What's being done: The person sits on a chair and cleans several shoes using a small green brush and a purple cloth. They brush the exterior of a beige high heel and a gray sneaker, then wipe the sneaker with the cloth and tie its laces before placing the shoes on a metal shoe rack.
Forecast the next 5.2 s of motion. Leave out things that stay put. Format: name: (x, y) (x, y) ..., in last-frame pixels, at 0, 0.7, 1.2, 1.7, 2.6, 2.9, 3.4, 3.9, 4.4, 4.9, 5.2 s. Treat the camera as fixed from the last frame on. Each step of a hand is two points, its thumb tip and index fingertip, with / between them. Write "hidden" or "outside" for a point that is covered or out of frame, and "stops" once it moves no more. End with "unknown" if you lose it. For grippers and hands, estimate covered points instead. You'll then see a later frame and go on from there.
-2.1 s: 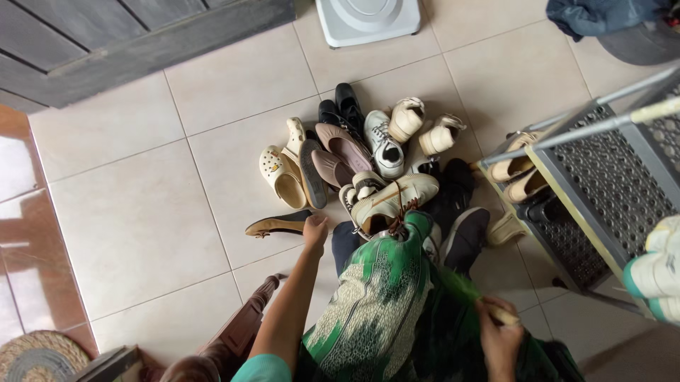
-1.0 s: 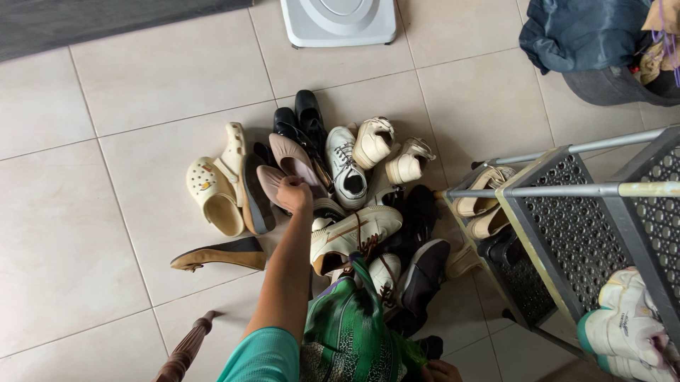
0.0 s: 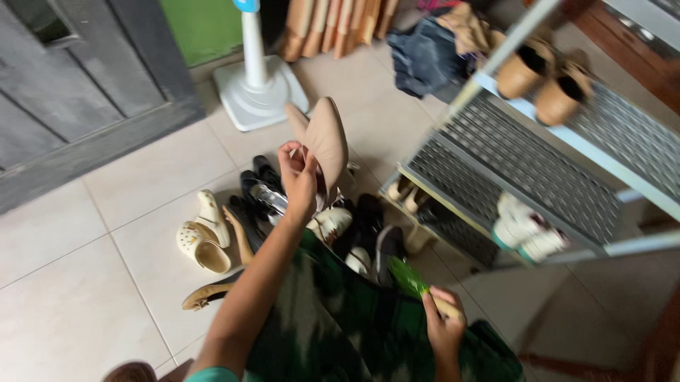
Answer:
green brush with wooden handle: (420, 286) (492, 314) (504, 307) (490, 348) outside (446, 369) outside outside outside outside outside
pinkish-beige pointed high heel: (326, 146) (390, 224) (404, 236) (415, 267) (409, 304) (391, 268) (381, 286) (403, 305) (402, 312) (411, 313) (408, 312)
pinkish-beige pointed high heel: (297, 122) (396, 218) (443, 279) outside stops
left hand: (314, 153)/(300, 145) (376, 219)/(370, 223) (387, 232)/(384, 232) (394, 263)/(399, 262) (387, 289)/(397, 289) (376, 285)/(379, 280) (364, 283)/(368, 285) (381, 289)/(384, 288) (375, 291)/(374, 282) (386, 301)/(384, 290) (391, 305)/(383, 292)
right hand: (427, 296)/(431, 294) (505, 316)/(508, 315) (518, 321)/(524, 319) (509, 371)/(517, 369) outside outside outside outside (449, 379)/(453, 376) (449, 368)/(451, 374) (452, 360)/(452, 365)

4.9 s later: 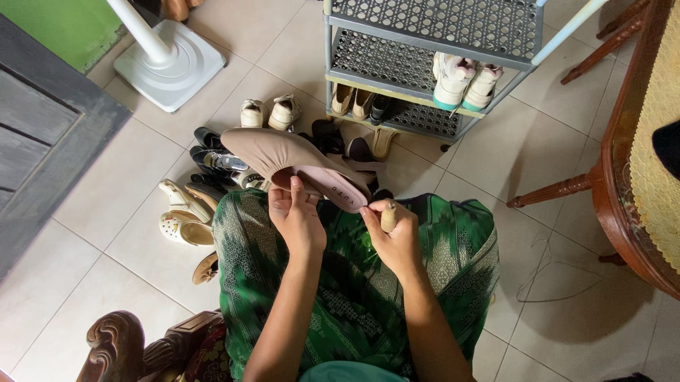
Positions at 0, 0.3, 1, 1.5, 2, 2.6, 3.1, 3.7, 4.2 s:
green brush with wooden handle: (386, 221) (383, 224) (374, 232) (372, 235) (373, 235) (387, 227) (374, 229) (432, 211) (417, 207)
pinkish-beige pointed high heel: (294, 168) (295, 171) (307, 164) (313, 159) (325, 150) (341, 145) (335, 149) (310, 175) (303, 184)
left hand: (294, 179)/(292, 173) (300, 181)/(292, 175) (327, 182)/(303, 168) (330, 182)/(314, 165) (340, 186)/(311, 158) (357, 194)/(339, 176) (301, 154)/(324, 149) (338, 184)/(338, 183) (347, 194)/(351, 185)
right hand: (364, 208)/(368, 212) (369, 202)/(373, 207) (365, 206)/(362, 197) (367, 213)/(368, 202) (368, 216)/(367, 208) (356, 222)/(364, 209) (350, 223)/(357, 210) (495, 215)/(468, 210) (456, 194)/(425, 177)

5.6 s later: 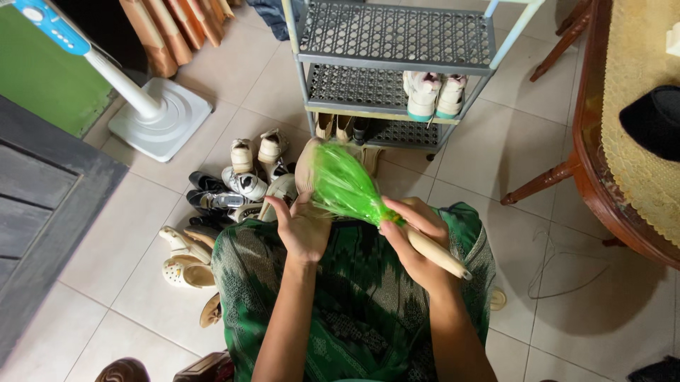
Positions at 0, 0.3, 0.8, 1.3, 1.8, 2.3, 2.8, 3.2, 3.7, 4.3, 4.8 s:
green brush with wooden handle: (377, 210) (383, 215) (393, 215) (390, 218) (376, 208) (386, 204) (403, 194) (382, 197) (375, 205) (330, 185) (377, 152)
pinkish-beige pointed high heel: (310, 170) (309, 167) (315, 175) (317, 174) (313, 172) (297, 180) (293, 186) (286, 181) (284, 156) (292, 149) (392, 61)
left hand: (267, 198)/(314, 192) (268, 199)/(308, 194) (268, 198)/(310, 196) (270, 193)/(312, 190) (265, 193)/(300, 191) (260, 191)/(287, 174) (260, 201)/(272, 182) (253, 190)/(269, 170) (268, 155)/(277, 155) (274, 153)/(278, 151) (289, 130)/(327, 120)
right hand: (387, 227)/(387, 203) (392, 223)/(388, 203) (397, 220)/(394, 204) (381, 231)/(378, 209) (381, 219)/(379, 207) (382, 205)/(384, 208) (406, 197)/(409, 183) (375, 202)/(387, 218) (350, 211)/(347, 205) (311, 190)/(312, 183) (382, 126)/(387, 130)

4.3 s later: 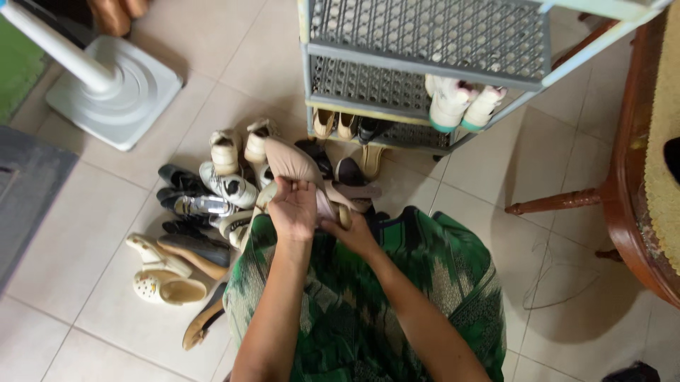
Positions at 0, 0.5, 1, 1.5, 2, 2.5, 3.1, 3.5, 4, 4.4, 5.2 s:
green brush with wooden handle: (345, 218) (413, 192) (477, 76) (417, 173) (385, 221) (389, 226) (394, 231) (394, 195) (403, 247) (451, 303) (516, 345)
pinkish-beige pointed high heel: (300, 174) (446, 78) outside hidden hidden hidden hidden outside stops
pinkish-beige pointed high heel: (351, 195) (351, 195) (351, 195) (351, 195) (351, 195) (338, 188) (337, 192) (332, 169) (328, 231) (351, 256) (403, 297)
left hand: (277, 178)/(282, 178) (322, 197)/(366, 171) (344, 183)/(376, 170) (353, 167)/(350, 162) (327, 172)/(329, 168) (334, 175)/(334, 170) (367, 241)/(359, 223) (343, 218)/(331, 224) (346, 223)/(350, 241) (343, 248)/(342, 258) (370, 277)/(360, 284)
right hand: (323, 225)/(322, 212) (424, 163)/(427, 164) outside/(509, 10) (398, 148)/(399, 150) (369, 189)/(379, 186) (357, 204)/(365, 199) (356, 222)/(353, 202) (353, 197)/(348, 179) (365, 253)/(362, 249) (466, 285)/(457, 278) (515, 366)/(516, 355)

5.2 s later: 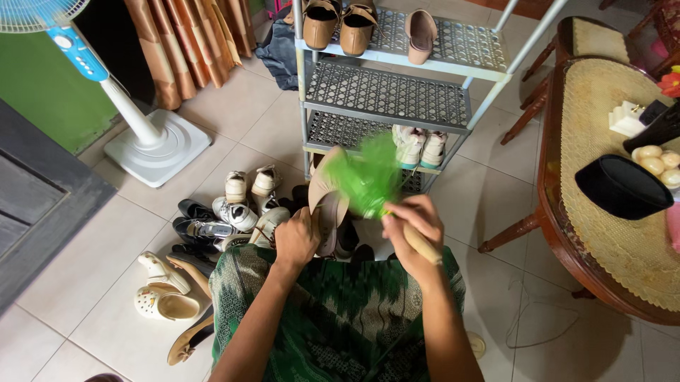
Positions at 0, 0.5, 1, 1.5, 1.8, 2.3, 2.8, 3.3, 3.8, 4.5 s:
green brush with wooden handle: (382, 202) (378, 244) (397, 197) (384, 217) (400, 206) (402, 219) (403, 228) (421, 220) (404, 223) (396, 219)
pinkish-beige pointed high heel: (327, 202) (322, 190) (321, 216) (317, 225) (320, 226) (320, 233) (322, 231) (336, 207) (344, 209) (344, 221)
left hand: (316, 214)/(310, 222) (317, 221)/(326, 222) (315, 224)/(312, 238) (315, 225)/(324, 225) (322, 232)/(330, 230) (325, 240)/(337, 244) (327, 243)/(336, 243) (331, 222)/(327, 237) (334, 232)/(328, 229) (340, 236)/(329, 239)
right hand: (385, 219)/(384, 209) (395, 235)/(391, 235) (402, 230)/(403, 224) (403, 242)/(402, 237) (420, 228)/(419, 220) (420, 240)/(420, 233) (431, 242)/(429, 234) (449, 233)/(449, 224) (423, 232)/(426, 226) (410, 225)/(414, 222)

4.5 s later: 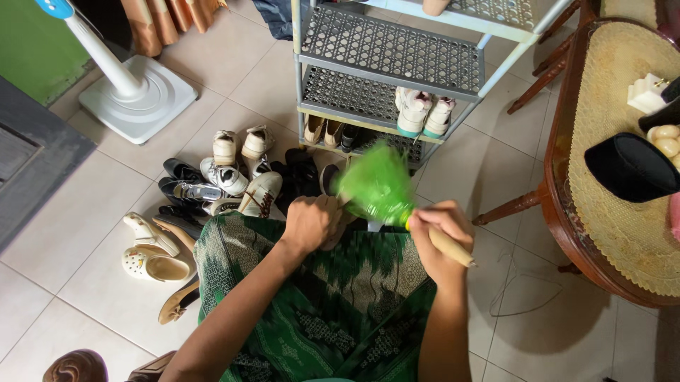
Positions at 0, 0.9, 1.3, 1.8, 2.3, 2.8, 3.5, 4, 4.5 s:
green brush with wooden handle: (398, 207) (421, 210) (394, 249) (396, 214) (368, 225) (369, 205) (405, 204) (401, 226) (394, 213)
pinkish-beige pointed high heel: (342, 207) (342, 187) (339, 176) (336, 186) (331, 185) (338, 189) (337, 193) (317, 194) (309, 212)
left hand: (335, 216)/(323, 218) (325, 204)/(314, 210) (323, 191)/(311, 204) (325, 195)/(314, 207) (317, 195)/(308, 205) (326, 201)/(314, 212) (323, 200)/(313, 212) (303, 199)/(307, 217) (311, 206)/(312, 211)
right hand: (414, 214)/(418, 211) (443, 220)/(442, 221) (405, 257)/(409, 253) (398, 239)/(404, 234) (378, 261)/(376, 259) (374, 240)/(377, 239) (403, 235)/(409, 234) (417, 248)/(423, 246) (412, 241)/(420, 241)

